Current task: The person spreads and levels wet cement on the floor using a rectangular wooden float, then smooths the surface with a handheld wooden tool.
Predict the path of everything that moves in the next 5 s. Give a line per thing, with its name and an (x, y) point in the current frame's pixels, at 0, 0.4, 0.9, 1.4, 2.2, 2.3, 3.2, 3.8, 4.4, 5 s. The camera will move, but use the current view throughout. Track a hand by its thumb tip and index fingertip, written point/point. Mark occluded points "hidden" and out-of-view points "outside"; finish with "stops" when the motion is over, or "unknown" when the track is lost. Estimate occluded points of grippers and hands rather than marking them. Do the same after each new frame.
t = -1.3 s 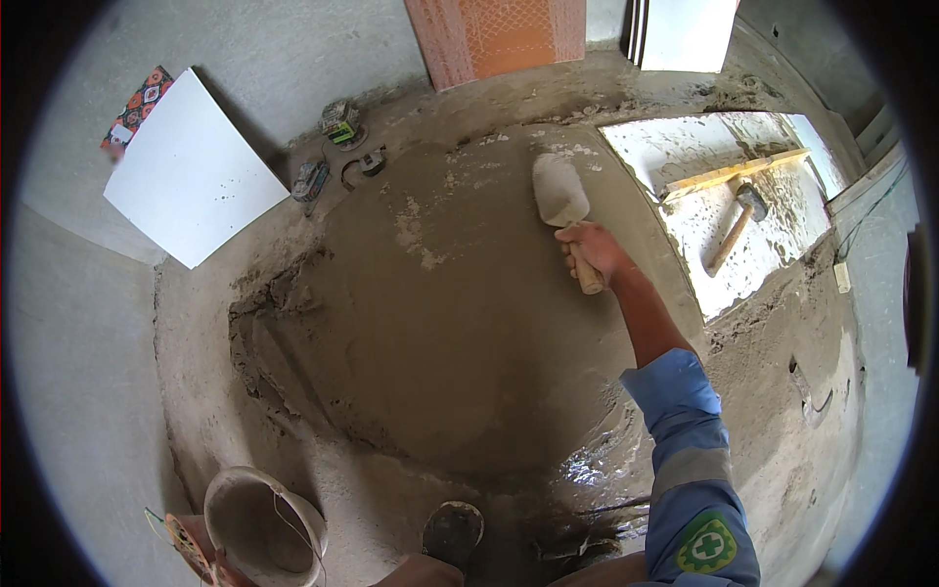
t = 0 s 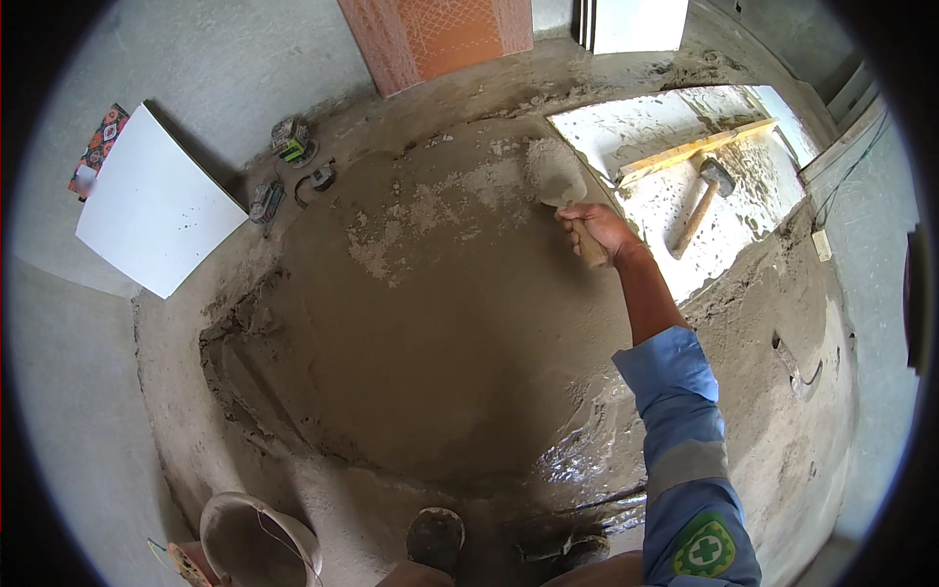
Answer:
metal trowel with wooden handle: (562, 191) (512, 234) (381, 322) (529, 312) hidden hidden (314, 530) (348, 485) (551, 329) (598, 250)
gray cement bucket with wire handle: (260, 546) (258, 553) (258, 558) (274, 545) (288, 534) (292, 539) (278, 529) (266, 529) (260, 523) (257, 529)
left hand: (237, 541)/(220, 535) (233, 552)/(215, 547) (237, 581)/(231, 575) (238, 580)/(232, 573) (268, 553)/(250, 542) (277, 553)/(256, 541) (241, 543)/(226, 529) (217, 546)/(209, 534) (207, 536)/(202, 523) (206, 543)/(200, 532)
right hand: (560, 211)/(563, 219) (513, 270)/(518, 272) (394, 363)/(403, 362) (534, 346)/(538, 348) (320, 504)/(321, 495) (330, 509)/(332, 503) (343, 552)/(356, 548) (382, 525)/(392, 514) (557, 379)/(563, 374) (592, 279)/(599, 286)

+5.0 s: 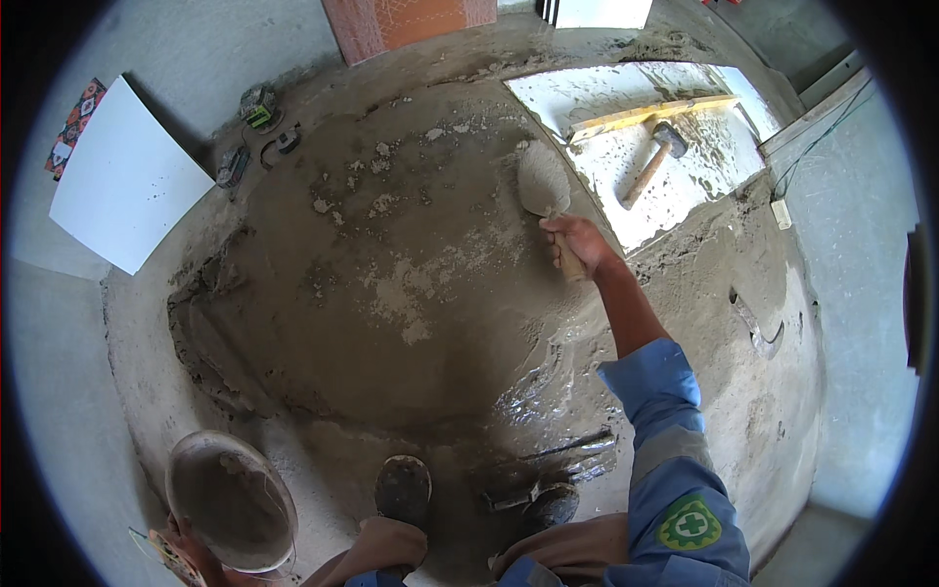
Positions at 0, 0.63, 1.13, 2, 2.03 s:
metal trowel with wooden handle: (549, 200) (586, 281) (475, 349) (468, 268) (461, 269)
right hand: (543, 226)/(551, 233) (592, 318)/(593, 319) (497, 395)/(495, 386) (479, 315)/(482, 314) (474, 316)/(477, 315)

